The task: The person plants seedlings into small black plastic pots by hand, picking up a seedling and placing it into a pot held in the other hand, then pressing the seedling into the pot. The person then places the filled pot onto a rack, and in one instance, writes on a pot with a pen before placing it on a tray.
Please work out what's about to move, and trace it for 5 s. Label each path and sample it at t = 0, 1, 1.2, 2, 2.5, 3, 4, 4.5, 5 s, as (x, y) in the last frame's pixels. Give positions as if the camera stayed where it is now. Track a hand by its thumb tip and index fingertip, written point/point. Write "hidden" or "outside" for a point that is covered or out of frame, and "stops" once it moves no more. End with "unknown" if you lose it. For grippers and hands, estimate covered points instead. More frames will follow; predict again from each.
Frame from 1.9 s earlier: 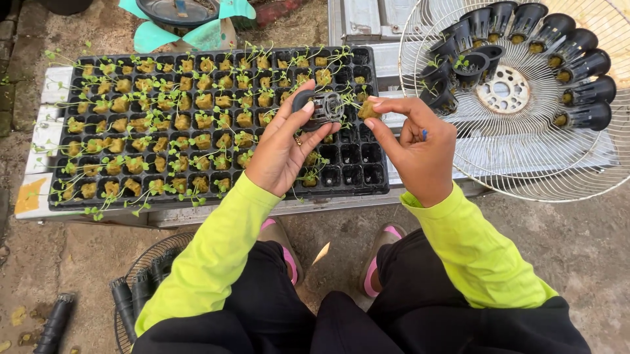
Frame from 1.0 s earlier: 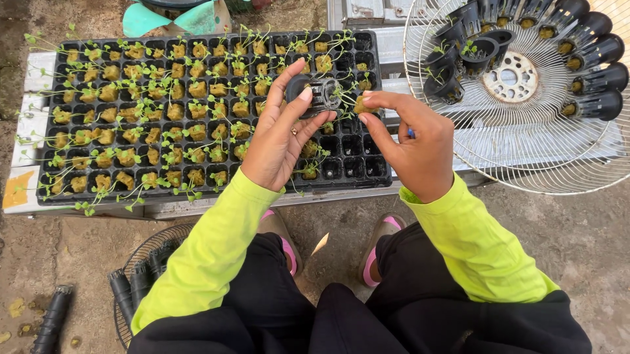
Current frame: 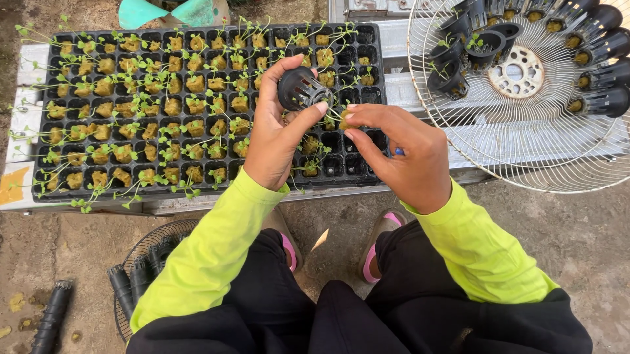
black plastic net pot: (303, 90) (321, 95) (325, 98) (328, 109) (326, 110) (328, 113) (327, 111) (328, 110) (326, 106)
seedling in yellow-brown plug: (348, 119) (356, 110) (359, 108) (360, 106) (359, 109) (362, 114) (358, 111) (359, 110) (363, 107)
thin blue stick: (400, 150) (415, 125) (422, 116) (417, 119) (407, 131) (403, 133) (400, 141) (402, 140) (412, 130)
left hand: (323, 108)/(301, 60) (333, 125)/(313, 58) (341, 124)/(320, 63) (342, 126)/(327, 83) (338, 126)/(325, 78) (338, 130)/(328, 83) (330, 122)/(326, 84) (334, 125)/(329, 80) (337, 128)/(322, 74)
right hand: (352, 134)/(352, 118) (359, 121)/(362, 102) (362, 117)/(363, 98) (363, 114)/(363, 93) (360, 121)/(361, 93) (362, 123)/(361, 107) (362, 121)/(358, 104) (364, 120)/(360, 109) (359, 124)/(369, 91)

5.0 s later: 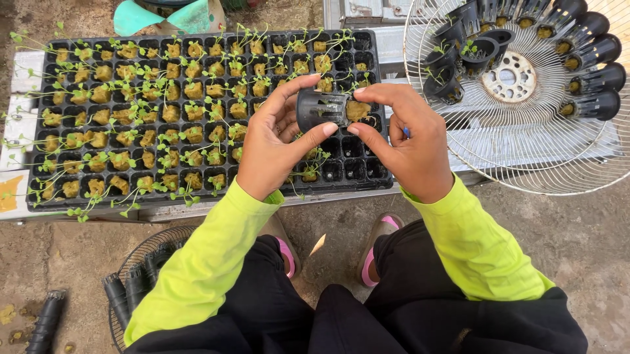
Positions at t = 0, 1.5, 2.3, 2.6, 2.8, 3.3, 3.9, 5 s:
black plastic net pot: (321, 109) (325, 115) (327, 122) (326, 121) (323, 112) (328, 115) (331, 114) (324, 109)
thin blue stick: (406, 132) (417, 121) (416, 121) (412, 128) (405, 130) (414, 128) (417, 120) (406, 135)
left hand: (331, 131)/(316, 78) (339, 139)/(323, 86) (341, 139)/(333, 97) (341, 139)/(334, 95) (335, 136)/(311, 79) (334, 137)/(318, 89) (337, 137)/(318, 90) (329, 129)/(311, 78)
right hand: (354, 127)/(362, 95) (360, 127)/(360, 99) (359, 128)/(357, 108) (357, 131)/(356, 103) (358, 129)/(356, 103) (360, 124)/(360, 103) (362, 121)/(364, 105) (357, 126)/(358, 102)

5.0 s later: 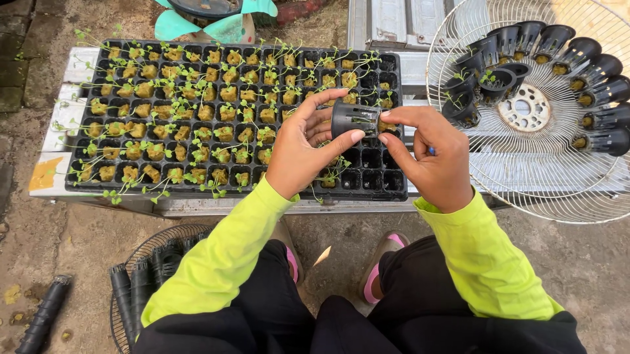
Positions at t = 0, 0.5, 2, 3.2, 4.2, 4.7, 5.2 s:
black plastic net pot: (354, 120) (357, 122) (355, 121) (362, 118) (379, 135) (376, 126) (377, 137)
thin blue stick: (430, 150) (432, 150) (430, 153) (441, 140) (432, 123) (436, 122) (437, 125)
left hand: (357, 139)/(345, 91) (359, 139)/(349, 94) (355, 134)/(351, 97) (361, 140)/(349, 95) (369, 159)/(376, 119) (362, 151)/(370, 112) (377, 159)/(374, 96)
right hand: (384, 139)/(388, 117) (386, 132)/(390, 119) (388, 136)/(391, 117) (388, 135)/(390, 116) (389, 129)/(384, 118) stops

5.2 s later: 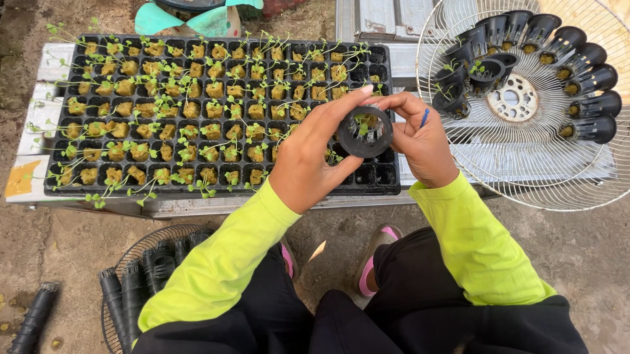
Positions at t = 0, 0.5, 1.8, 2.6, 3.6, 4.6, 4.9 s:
black plastic net pot: (365, 132) (348, 113) (348, 115) (333, 97) (493, 97) (501, 60) (502, 56)
seedling in yellow-brown plug: (366, 124) (370, 114) (372, 119) (359, 109) (473, 125) hidden hidden
thin blue stick: (424, 118) (428, 120) (435, 115) (446, 119) (551, 116) hidden hidden
left hand: (366, 154)/(360, 90) (356, 141)/(343, 79) (354, 144)/(345, 80) (328, 111)/(325, 71) (438, 154)/(438, 93) (500, 204)/(540, 179) (495, 208)/(537, 182)
right hand: (380, 123)/(380, 107) (379, 124)/(380, 105) (380, 126)/(382, 116) (409, 99)/(396, 91) (499, 109)/(495, 88) (495, 62)/(511, 61) (504, 61)/(524, 44)

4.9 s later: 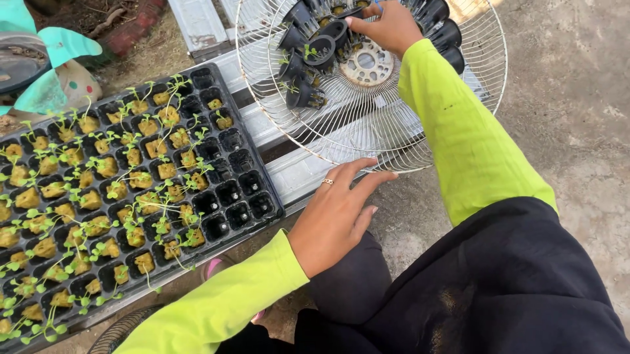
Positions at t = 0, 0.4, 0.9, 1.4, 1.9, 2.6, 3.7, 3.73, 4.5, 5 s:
thin blue stick: hidden hidden (354, 16) outside (127, 341) (209, 303) (159, 289) (149, 290) hidden hidden
black plastic net pot: hidden hidden hidden hidden hidden hidden (158, 340) (151, 348) outside outside
left hand: (371, 212)/(393, 174) (358, 225)/(375, 186) (336, 253)/(331, 213) outside outside (212, 334)/(188, 341) outside/(142, 330) outside/(133, 336) outside/(86, 343) outside/(86, 346)
right hand: (351, 25)/outside (364, 2)/outside (322, 15)/(323, 22) outside outside (195, 318)/(212, 298) (136, 309)/(144, 302) (128, 312)/(136, 305) outside outside

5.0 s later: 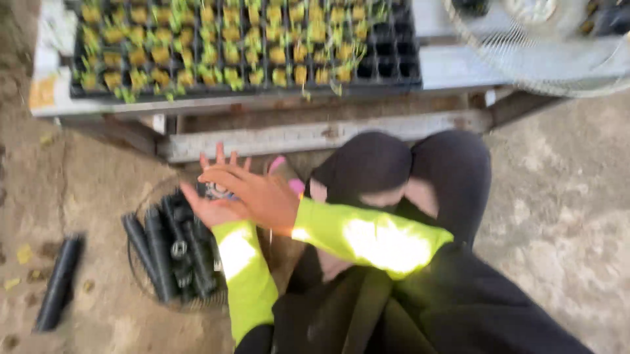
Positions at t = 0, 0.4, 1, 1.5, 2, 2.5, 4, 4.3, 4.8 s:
thin blue stick: hidden hidden (442, 98) (439, 19) (421, 29) outside (375, 32) stops
black plastic net pot: (219, 191) (237, 186) (346, 109) (387, 32) outside outside outside outside outside
left hand: (182, 194)/(201, 158) (188, 186)/(218, 149) (345, 112)/(334, 81) (404, 51)/(385, 5) (330, 17)/outside outside outside outside outside
right hand: (217, 209)/(207, 175) (237, 206)/(231, 170) (442, 46)/(424, 64) outside outside/(446, 10) outside (367, 37)/(364, 30) (366, 39)/(362, 30) (368, 35)/(364, 25)

